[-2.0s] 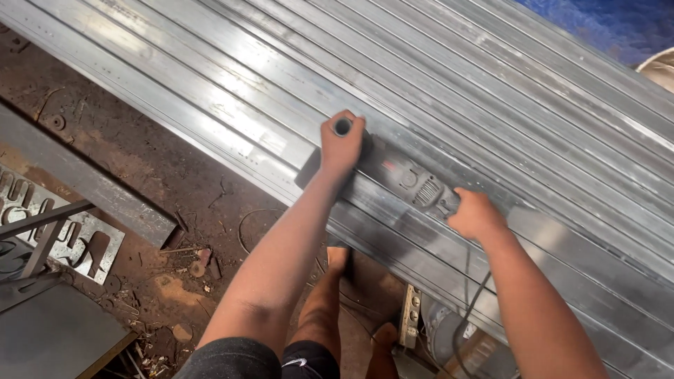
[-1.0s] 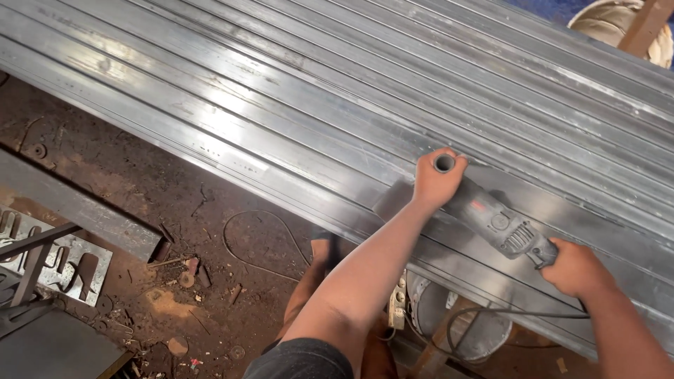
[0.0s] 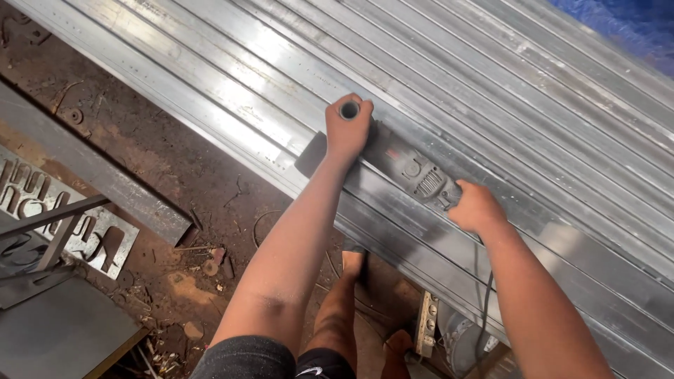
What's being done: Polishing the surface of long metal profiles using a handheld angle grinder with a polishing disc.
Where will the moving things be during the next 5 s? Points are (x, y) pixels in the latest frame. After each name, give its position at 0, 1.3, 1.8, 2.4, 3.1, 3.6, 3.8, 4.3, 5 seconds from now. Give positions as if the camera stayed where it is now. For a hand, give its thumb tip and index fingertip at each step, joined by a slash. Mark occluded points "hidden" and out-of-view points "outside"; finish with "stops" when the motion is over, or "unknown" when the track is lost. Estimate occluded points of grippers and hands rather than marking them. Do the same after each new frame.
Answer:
gray corded angle grinder polisher: (400, 162) (645, 348) (609, 253) (453, 168) (531, 221) (599, 334) (599, 337) (548, 230) (472, 167)
left hand: (367, 104)/(364, 118) (653, 303)/(637, 318) (615, 194)/(603, 208) (428, 113)/(428, 127) (527, 168)/(512, 186) (617, 291)/(605, 302) (619, 296)/(603, 312) (543, 170)/(536, 176) (451, 107)/(443, 124)
right hand: (460, 212)/(460, 185) outside (661, 323)/(650, 291) (509, 221)/(503, 191) (584, 279)/(577, 242) outside/(625, 370) outside (601, 295)/(590, 269) (528, 219)/(523, 187)

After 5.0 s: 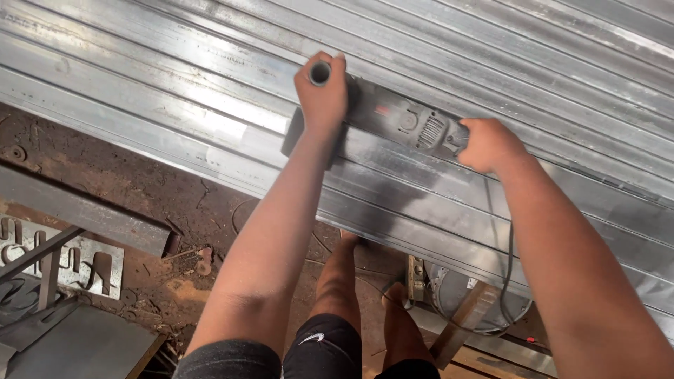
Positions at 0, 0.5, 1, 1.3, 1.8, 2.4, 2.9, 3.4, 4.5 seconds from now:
gray corded angle grinder polisher: (391, 115) (533, 175) (614, 207) (563, 183) (384, 120) (444, 133) (603, 198) (633, 167) (397, 71)
left hand: (338, 55)/(332, 78) (508, 126)/(500, 143) (616, 167)/(600, 190) (545, 134)/(535, 148) (332, 66)/(326, 72) (400, 85)/(400, 99) (594, 148)/(578, 170) (645, 107)/(630, 123) outside/(339, 22)
right hand: (467, 155)/(460, 120) (605, 223)/(595, 182) outside (636, 231)/(628, 194) (465, 155)/(455, 124) (529, 172)/(518, 138) outside/(663, 220) outside (473, 115)/(465, 113)

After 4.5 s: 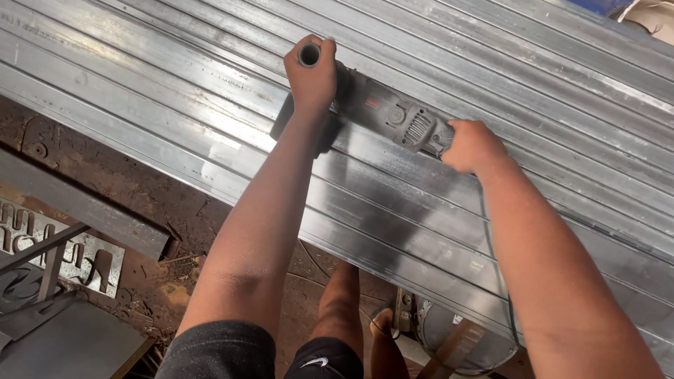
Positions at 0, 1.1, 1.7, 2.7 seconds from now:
gray corded angle grinder polisher: (380, 108) (616, 234) (421, 139) (432, 123)
left hand: (328, 42)/(322, 62) (618, 181)/(600, 200) (383, 74)/(374, 90) (406, 43)/(393, 29)
right hand: (456, 154)/(449, 151) outside (493, 191)/(491, 182) (501, 178)/(499, 170)

